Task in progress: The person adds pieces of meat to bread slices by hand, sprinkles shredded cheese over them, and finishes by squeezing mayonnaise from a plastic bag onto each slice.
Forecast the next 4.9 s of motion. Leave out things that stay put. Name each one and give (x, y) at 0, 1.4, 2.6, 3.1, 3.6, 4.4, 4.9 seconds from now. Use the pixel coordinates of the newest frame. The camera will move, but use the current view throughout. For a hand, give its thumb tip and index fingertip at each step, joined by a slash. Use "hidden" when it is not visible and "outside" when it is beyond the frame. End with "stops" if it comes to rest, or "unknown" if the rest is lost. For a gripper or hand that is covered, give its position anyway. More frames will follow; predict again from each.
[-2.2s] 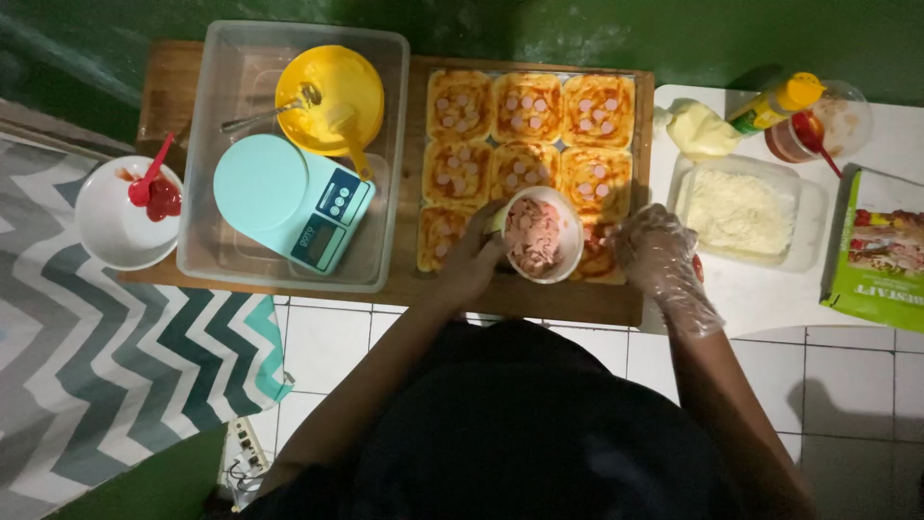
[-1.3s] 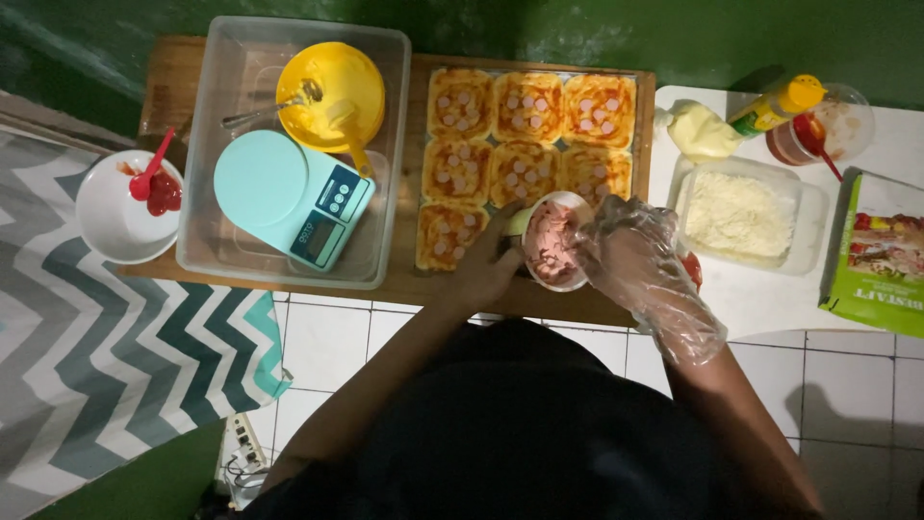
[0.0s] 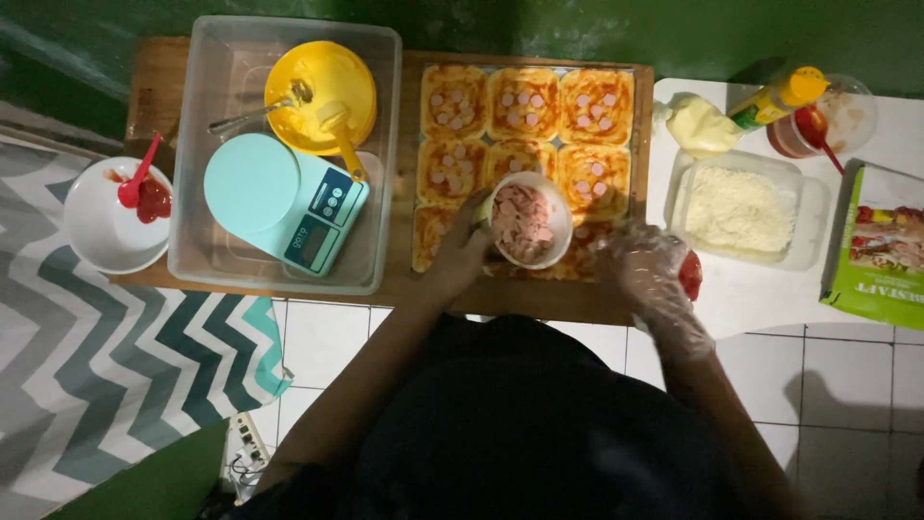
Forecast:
plastic cup of sliced sausage: (528, 221) (568, 240) (579, 242) (577, 245) (568, 240) (505, 227) (499, 222)
left hand: (491, 226)/(484, 193) (539, 243)/(528, 201) (550, 245)/(540, 198) (546, 250)/(534, 204) (534, 245)/(527, 203) (463, 238)/(463, 202) (459, 231)/(454, 204)
right hand: (606, 249)/(631, 238) (554, 230)/(555, 217) (593, 238)/(610, 221) (594, 238)/(601, 220) (605, 236)/(601, 222) (599, 256)/(605, 249) (610, 262)/(619, 256)

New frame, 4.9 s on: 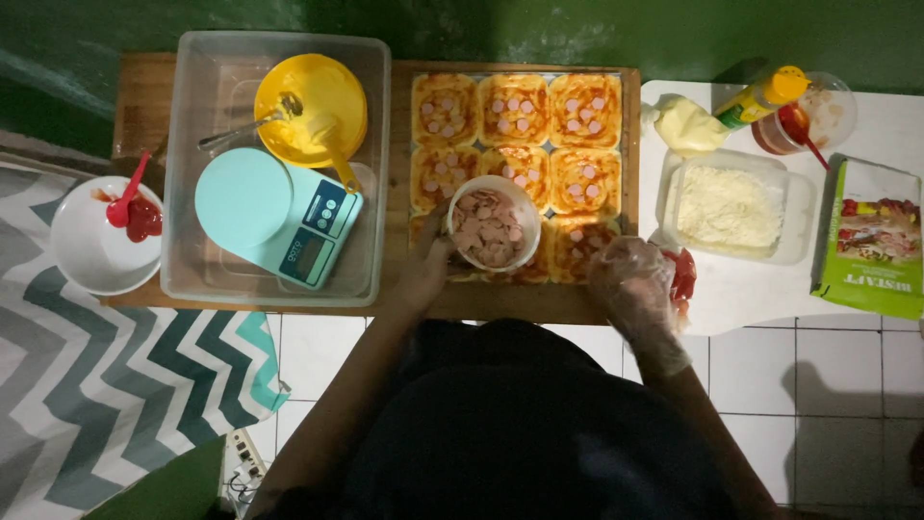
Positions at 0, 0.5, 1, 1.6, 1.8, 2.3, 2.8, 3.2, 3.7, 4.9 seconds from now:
plastic cup of sliced sausage: (492, 224) (531, 232) (668, 240) (906, 113) (902, 101) (915, 96) stops
left hand: (452, 233)/(446, 208) (490, 238)/(485, 201) (584, 255)/(561, 193) (448, 253)/(449, 237) (452, 245)/(446, 225) (529, 242)/(523, 228) (672, 129)/(672, 96) (676, 116)/(676, 99) (653, 215)/(668, 191) (517, 312)/(523, 289)
right hand: (603, 260)/(611, 255) (666, 227)/(657, 220) (691, 248)/(689, 243) (888, 149)/outside (865, 160)/outside outside (745, 135)/(751, 152) (743, 157)/(751, 162) (700, 205)/(710, 188) (769, 193)/(767, 172)

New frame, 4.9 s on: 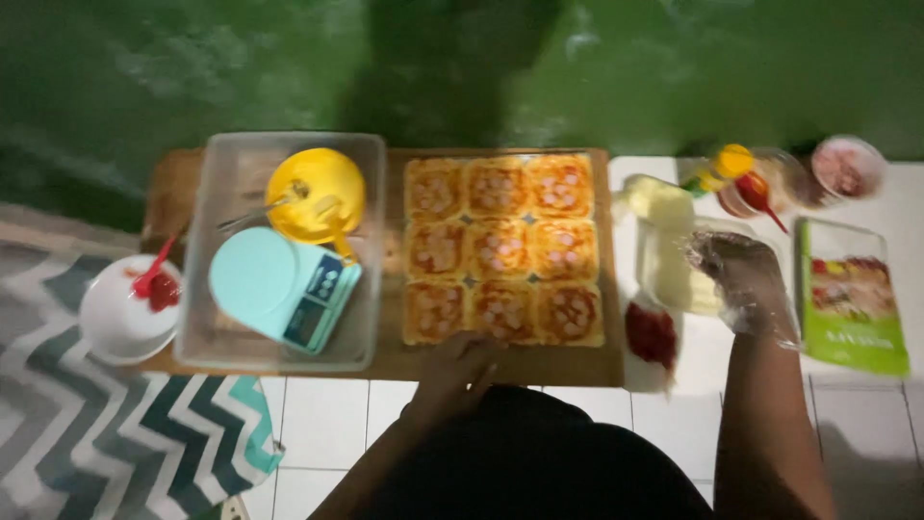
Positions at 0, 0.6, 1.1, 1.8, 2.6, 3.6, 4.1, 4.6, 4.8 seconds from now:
left hand: (489, 367)/(495, 345) (418, 388)/(417, 374) (411, 384)/(407, 367) (412, 374)/(417, 348) (417, 370)/(418, 355) (435, 370)/(437, 348) (435, 370)/(439, 352) (441, 367)/(444, 345) (445, 361)/(450, 343)
right hand: (712, 255)/(708, 237) (440, 180)/(442, 185) (428, 185)/(428, 185) (494, 173)/(497, 170) (474, 166)/(471, 164) (563, 163)/(565, 162) (555, 157)/(556, 160) (641, 175)/(642, 168) (708, 247)/(708, 243)

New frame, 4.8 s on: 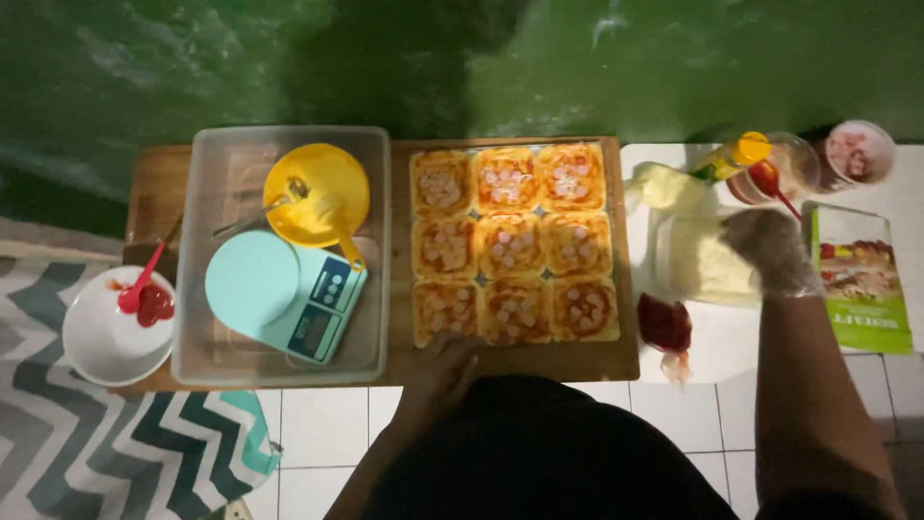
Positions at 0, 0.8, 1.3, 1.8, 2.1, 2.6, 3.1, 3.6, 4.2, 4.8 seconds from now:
right hand: (722, 232)/(722, 227) (689, 263)/(692, 255) (718, 239)/(719, 238) (587, 220)/(581, 208) (582, 219)/(579, 229) (601, 239)/(596, 238) (539, 220)/(546, 233) (516, 235)/(499, 232) (530, 216)/(528, 221) (534, 238)/(529, 236)

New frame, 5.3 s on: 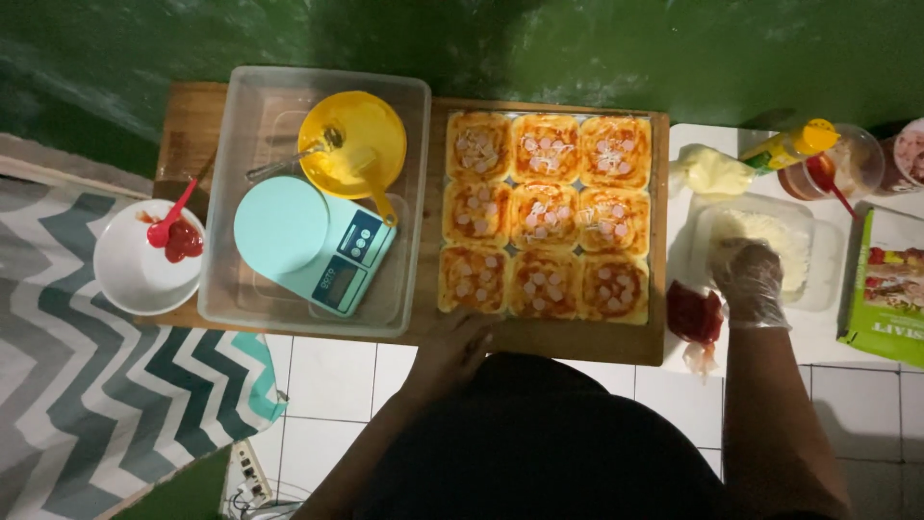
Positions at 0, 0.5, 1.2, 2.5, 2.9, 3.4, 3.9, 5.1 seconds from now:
left hand: (490, 339)/(496, 319) (487, 339)/(493, 317) (480, 349)/(482, 322) (450, 332)/(451, 327) (424, 326)/(426, 311) (428, 321)/(423, 317) (416, 311)/(416, 297) (403, 305)/(407, 281)
right hand: (720, 250)/(724, 252) (775, 273)/(758, 262) (473, 194)/(473, 196) (471, 245)/(471, 253) (458, 270)/(462, 271) (513, 266)/(507, 262) (726, 232)/(730, 222) (770, 255)/(767, 256)

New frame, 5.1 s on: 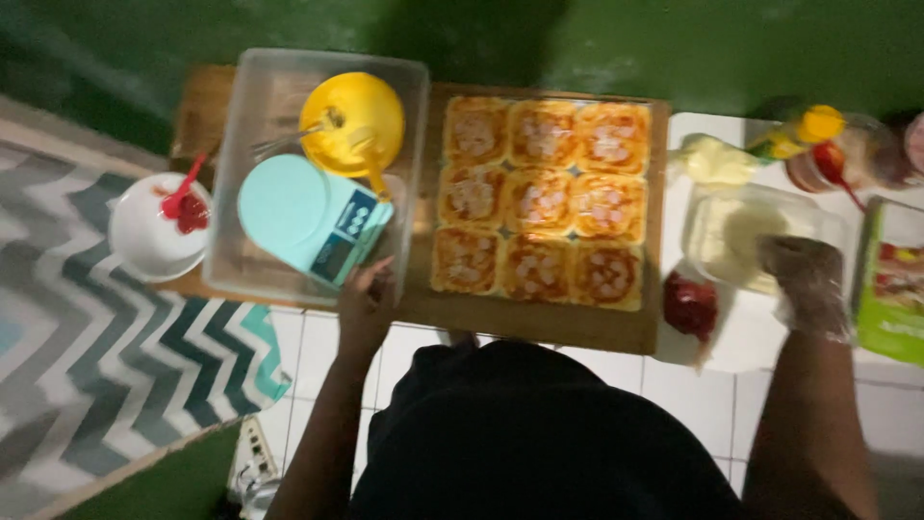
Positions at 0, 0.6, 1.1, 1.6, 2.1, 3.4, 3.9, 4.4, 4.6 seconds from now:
right hand: (762, 242)/(760, 243) (561, 241)/(548, 220) (453, 230)/(460, 241) (473, 242)/(471, 246) (527, 249)/(521, 248) (556, 253)/(549, 247) (616, 241)/(610, 215) (711, 248)/(718, 247) (724, 241)/(728, 245)

